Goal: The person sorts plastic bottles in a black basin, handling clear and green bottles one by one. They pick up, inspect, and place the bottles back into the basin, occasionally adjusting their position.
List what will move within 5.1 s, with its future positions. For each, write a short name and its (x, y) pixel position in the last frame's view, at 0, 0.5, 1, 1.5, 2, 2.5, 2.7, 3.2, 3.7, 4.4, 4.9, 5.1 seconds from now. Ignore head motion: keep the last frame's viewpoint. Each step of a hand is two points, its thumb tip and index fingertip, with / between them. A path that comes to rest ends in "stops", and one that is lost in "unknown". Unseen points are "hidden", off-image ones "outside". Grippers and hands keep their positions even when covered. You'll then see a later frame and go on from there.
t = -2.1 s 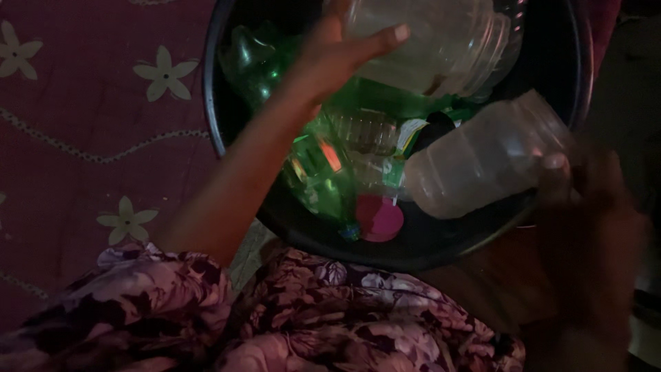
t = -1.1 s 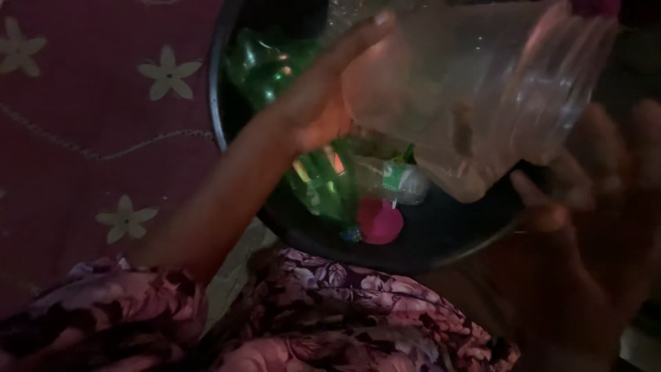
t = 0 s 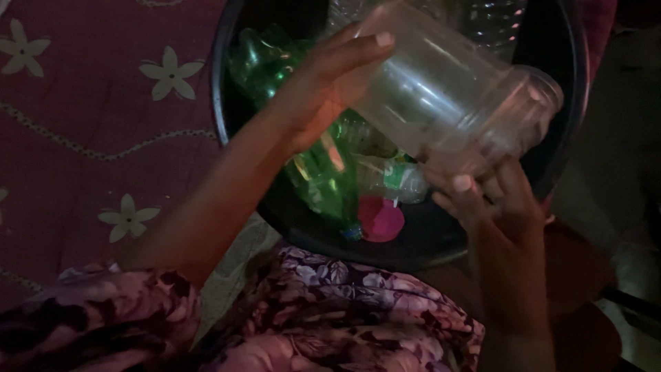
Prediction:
clear round plastic jar: (439, 91) (451, 43) (483, 70) (474, 111) (466, 147) (432, 140) (501, 143) (555, 177) (460, 146) (382, 76) (415, 109) (429, 119)
translucent ribbed square plastic jar: (496, 129) (486, 134) (578, 146) (502, 105) (392, 82) (391, 69) (397, 67) (447, 128) (441, 129) (434, 129) (539, 146) (554, 160)
left hand: (375, 50)/(380, 13) (386, 76)/(362, 14) (408, 112)/(387, 51) (415, 117)/(409, 74) (396, 99)/(351, 31) (383, 65)/(347, 22) (383, 67)/(350, 25) (434, 138)/(416, 67) (437, 164)/(418, 56) (396, 88)/outside (398, 129)/(366, 53) (409, 135)/(399, 65)
right hand: (458, 180)/(474, 140) (437, 167)/(540, 134) (520, 197)/(644, 182) (412, 190)/(555, 138) (407, 193)/(470, 115) (405, 167)/(477, 117) (442, 169)/(540, 126) (580, 167)/(607, 113) (555, 161)/(515, 121) (406, 172)/(484, 111) (520, 179)/(613, 149) (550, 189)/(628, 151)

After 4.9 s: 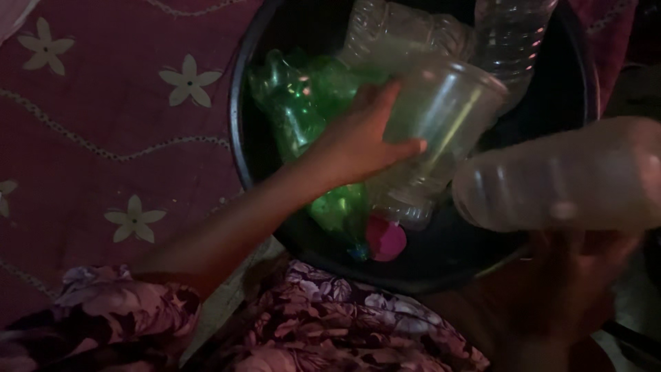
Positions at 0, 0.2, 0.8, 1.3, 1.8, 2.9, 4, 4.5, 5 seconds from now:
clear round plastic jar: (439, 129) (453, 141) (470, 148) (483, 154) (554, 181) (454, 105) (411, 68) (428, 90) (430, 113)
translucent ribbed square plastic jar: (563, 176) (578, 191) (512, 126) (423, 80) (451, 111) (429, 33) (498, 154) (529, 156) (503, 133)
left hand: (420, 147)/(393, 71) (433, 155)/(427, 86) (457, 175)/(440, 81) (425, 131)/(389, 48) (423, 173)/(420, 72) (378, 91)/outside (359, 27)/(353, 10) (411, 51)/(394, 23) (429, 123)/(434, 60)
right hand: (542, 207)/(636, 184) (574, 220)/(652, 188) (540, 180)/(571, 139) (445, 204)/(516, 150) (617, 234)/(622, 203) (535, 174)/(503, 152) (512, 177)/(569, 180) (584, 198)/(587, 153) (530, 182)/(537, 157)

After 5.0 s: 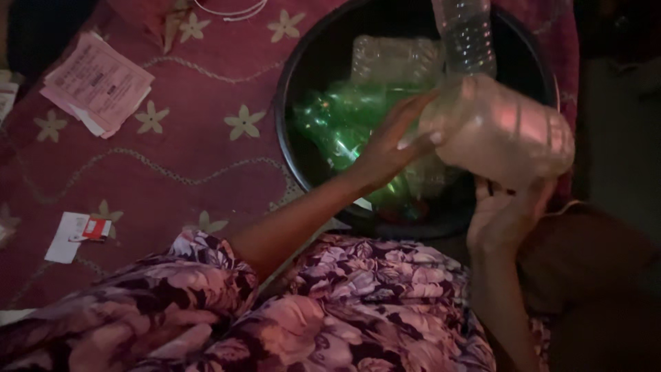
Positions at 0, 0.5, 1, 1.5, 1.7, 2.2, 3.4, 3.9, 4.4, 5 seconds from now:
clear round plastic jar: (439, 132) (445, 152) (437, 133) (441, 129) (496, 123) (538, 122) (479, 92) (472, 96) (467, 91) (475, 121)
translucent ribbed square plastic jar: (498, 132) (431, 64) (442, 55) (463, 141) (463, 141) (463, 141) (463, 141) (463, 141) (463, 141) hidden
left hand: (438, 139)/(431, 89) (391, 95)/(392, 98) (415, 110)/(382, 77) (420, 102)/(424, 86) (415, 92)/(423, 76) (435, 121)/(441, 82) (404, 91)/(422, 92) (398, 85)/(424, 91) (397, 93)/(416, 99) (413, 114)/(428, 109)
right hand: (545, 173)/(551, 150) (430, 181)/(478, 145) (424, 173)/(463, 113) (431, 161)/(482, 107) (466, 146)/(556, 119) (586, 165)/(586, 147) (511, 147)/(528, 121) (523, 147)/(502, 139) (504, 152)/(517, 126) (472, 184)/(524, 124)

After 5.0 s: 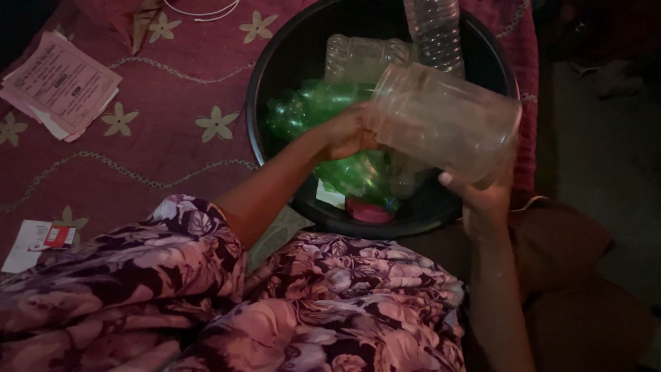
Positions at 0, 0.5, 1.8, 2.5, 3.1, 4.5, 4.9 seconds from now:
clear round plastic jar: (446, 121) (437, 125) (431, 122) (385, 78) (366, 84) (427, 145) (435, 146)
translucent ribbed square plastic jar: hidden hidden hidden (444, 139) (463, 103) (386, 86) (383, 86)
left hand: (387, 114)/(401, 109) (378, 105)/(390, 79) (379, 95)/(394, 77) (414, 121)/(439, 98) (451, 155)/(440, 81) (339, 59)/(354, 73) (351, 74)/(352, 81)
right hand: (443, 180)/(491, 122) (437, 174)/(497, 118) (445, 162)/(500, 123) (446, 174)/(450, 148) (483, 165)/(503, 152) (380, 184)/(422, 129) (452, 167)/(472, 135)

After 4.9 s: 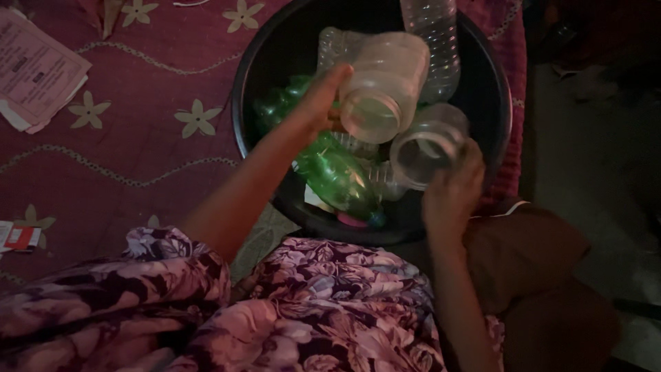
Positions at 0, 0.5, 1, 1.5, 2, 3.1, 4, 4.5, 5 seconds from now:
clear round plastic jar: (429, 147) (506, 128) (378, 124) (358, 94) (371, 100) (438, 136) (454, 129) (478, 105) (378, 131)
translucent ribbed square plastic jar: (384, 86) (416, 127) (437, 122) (436, 132) (461, 127) (383, 127) (388, 137) (418, 153) (431, 144)
left hand: (350, 70)/(349, 76) (401, 133)/(387, 93) (379, 71)/(368, 65) (351, 57)/(323, 51) (374, 88)/(331, 57) (357, 85)/(357, 68) (357, 95)/(356, 83) (370, 79)/(372, 73) (360, 88)/(350, 76)
right hand: (445, 169)/(466, 138) (511, 176)/(538, 161) (377, 184)/(422, 131) (395, 173)/(432, 126) (482, 170)/(516, 139) (434, 178)/(471, 146) (418, 166)/(506, 129) (452, 154)/(543, 113) (383, 185)/(424, 128)

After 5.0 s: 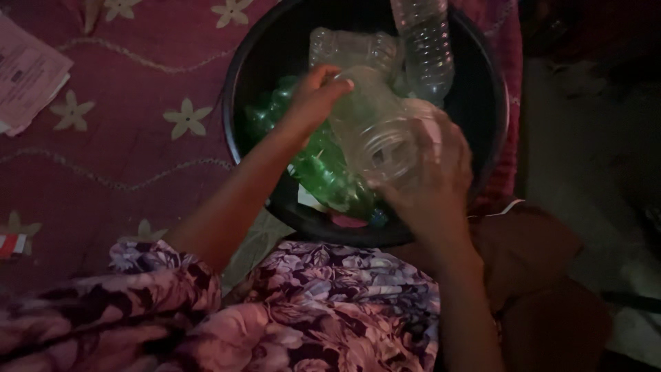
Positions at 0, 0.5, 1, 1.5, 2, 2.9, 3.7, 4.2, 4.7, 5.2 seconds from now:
clear round plastic jar: (372, 126) (370, 127) (404, 158) (423, 144) (450, 126) (368, 110) (354, 91) (357, 107) hidden hidden
translucent ribbed square plastic jar: (423, 139) (430, 158) (449, 99) (362, 124) (365, 137) hidden (414, 141) (481, 117) (451, 109) (381, 103)
left hand: (351, 82)/(342, 71) (343, 85)/(336, 73) (371, 114)/(367, 106) (324, 52)/(326, 51) (348, 84)/(338, 75) (328, 46)/(354, 46) (307, 55)/(317, 50) (333, 71)/(321, 57) (369, 85)/(366, 75) (356, 78)/(357, 47)
right hand: (376, 182)/(416, 123) (464, 172)/(467, 150) (475, 146)/(499, 120) (405, 181)/(436, 129) (427, 175)/(498, 128) (380, 179)/(399, 107) (404, 180)/(456, 133) (476, 146)/(513, 134) (457, 137)/(504, 114) (399, 145)/(438, 99)

